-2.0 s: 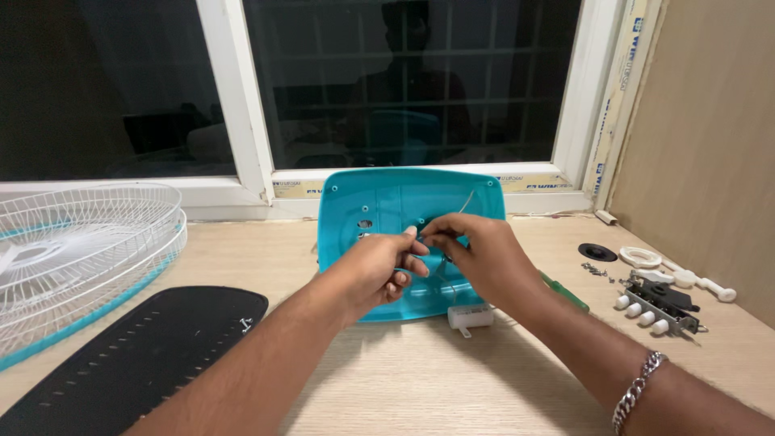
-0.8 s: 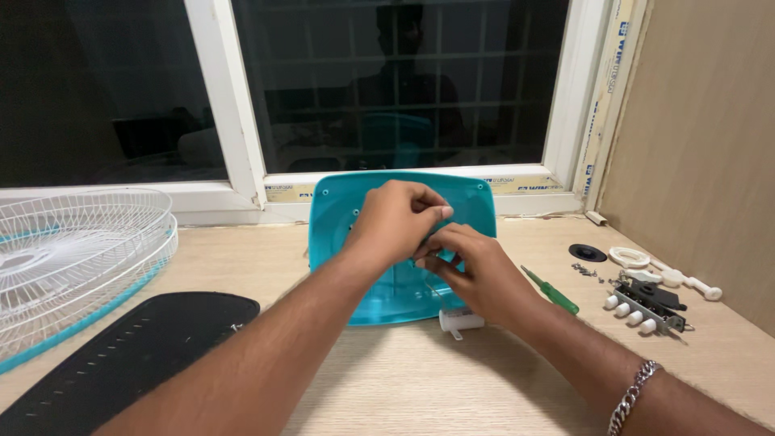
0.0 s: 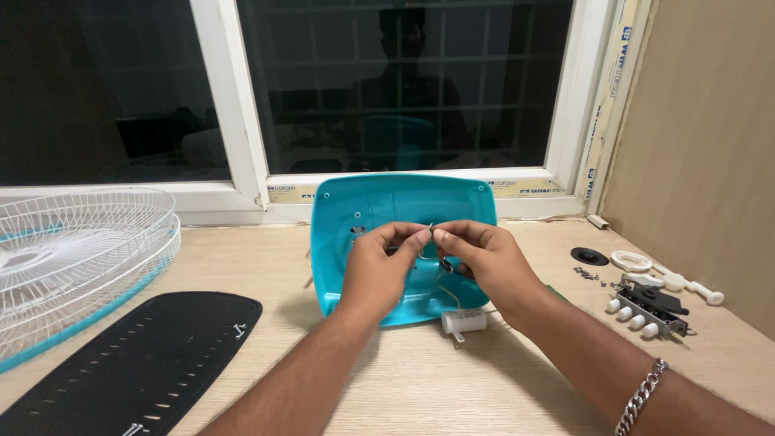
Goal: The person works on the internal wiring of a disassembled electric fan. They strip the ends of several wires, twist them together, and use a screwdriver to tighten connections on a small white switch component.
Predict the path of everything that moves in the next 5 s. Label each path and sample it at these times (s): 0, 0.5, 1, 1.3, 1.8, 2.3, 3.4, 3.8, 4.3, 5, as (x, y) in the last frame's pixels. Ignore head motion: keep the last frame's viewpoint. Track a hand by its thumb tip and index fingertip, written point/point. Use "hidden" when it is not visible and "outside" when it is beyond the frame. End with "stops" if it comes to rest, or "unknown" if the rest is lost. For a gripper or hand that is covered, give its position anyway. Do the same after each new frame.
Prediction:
left hand: (424, 236)/(426, 237) (425, 239)/(427, 238) (426, 240)/(426, 236) (428, 244)/(432, 235) (425, 234)/(425, 222) (424, 237)/(428, 232) (417, 247)/(415, 261) (404, 230)/(402, 214) (418, 237)/(419, 231) (426, 243)/(411, 230)
right hand: (441, 235)/(434, 238) (439, 233)/(429, 237) (439, 233)/(429, 239) (441, 229)/(430, 236) (440, 227)/(429, 239) (433, 238)/(425, 253) (430, 264)/(429, 255) (435, 240)/(428, 242) (431, 245)/(424, 246) (452, 209)/(442, 219)

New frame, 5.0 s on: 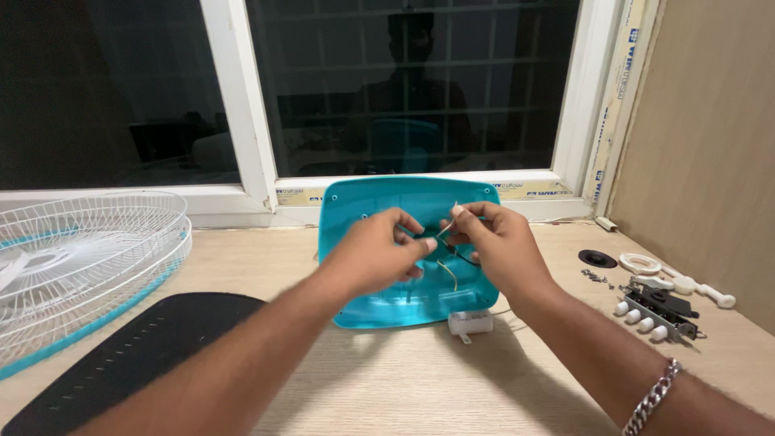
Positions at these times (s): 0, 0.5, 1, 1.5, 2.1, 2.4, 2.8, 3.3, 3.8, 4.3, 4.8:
green-handled screwdriver: hidden hidden hidden (561, 299) (474, 250) (470, 258) (464, 258) (462, 259) (462, 261) (483, 244) (515, 246)
bunch of thin colored fan wires: (444, 242) (442, 242) (434, 241) (427, 234) (429, 235) (435, 234) (434, 234) (433, 234) (434, 234) (426, 237) (423, 237)
left hand: (431, 245)/(416, 232) (430, 265)/(442, 265) (446, 249)/(440, 258) (441, 232)/(441, 236) (431, 237)/(437, 235) (434, 238)/(440, 230) (431, 239)/(438, 230) (433, 241)/(437, 231) (433, 242)/(439, 235) (430, 240)/(436, 240) (409, 232)/(416, 232)
right hand: (457, 212)/(448, 222) (466, 208)/(456, 215) (501, 220)/(510, 226) (542, 296)/(558, 283) (468, 245)/(464, 260) (455, 253)/(454, 270) (460, 253)/(447, 273) (458, 255)/(447, 277) (457, 256)/(444, 278) (489, 224)/(468, 243) (486, 266)/(482, 238)

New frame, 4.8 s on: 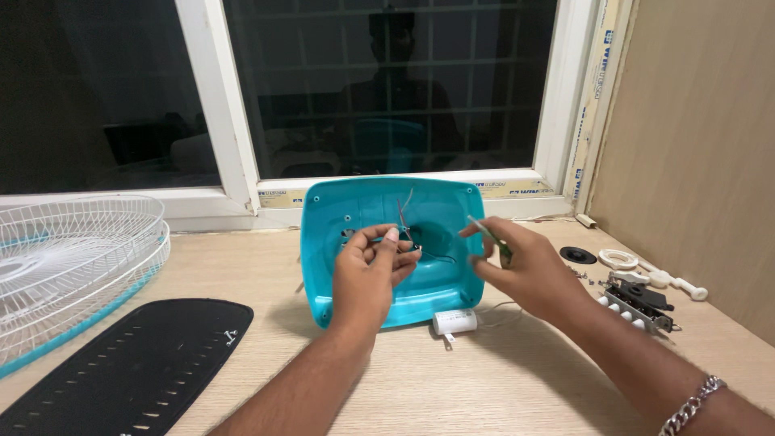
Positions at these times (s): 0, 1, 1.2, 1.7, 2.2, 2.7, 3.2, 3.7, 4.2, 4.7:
green-handled screwdriver: (498, 245) (467, 265) (459, 272) (461, 259) (456, 256) (452, 252) (445, 238) (441, 244) (432, 249) (432, 249)
bunch of thin colored fan wires: (407, 237) (415, 239) (415, 239) (417, 237) (415, 241) (413, 243) (407, 250) stops
left hand: (392, 233)/(400, 233) (426, 249)/(419, 251) (417, 238)/(412, 238) (426, 246)/(428, 245) (412, 245)/(416, 248) (400, 232)/(406, 238) (397, 258)/(397, 256) (400, 253)/(400, 252) (395, 262)/(391, 258) (394, 253)/(394, 250)
right hand: (470, 265)/(466, 237) (440, 268)/(440, 258) (437, 276)/(434, 267) (433, 260)/(429, 247) (428, 258)/(426, 250) (428, 254)/(423, 253) (416, 244)/(412, 245) (409, 253)/(411, 246) (406, 254)/(403, 257) (408, 256)/(407, 259)

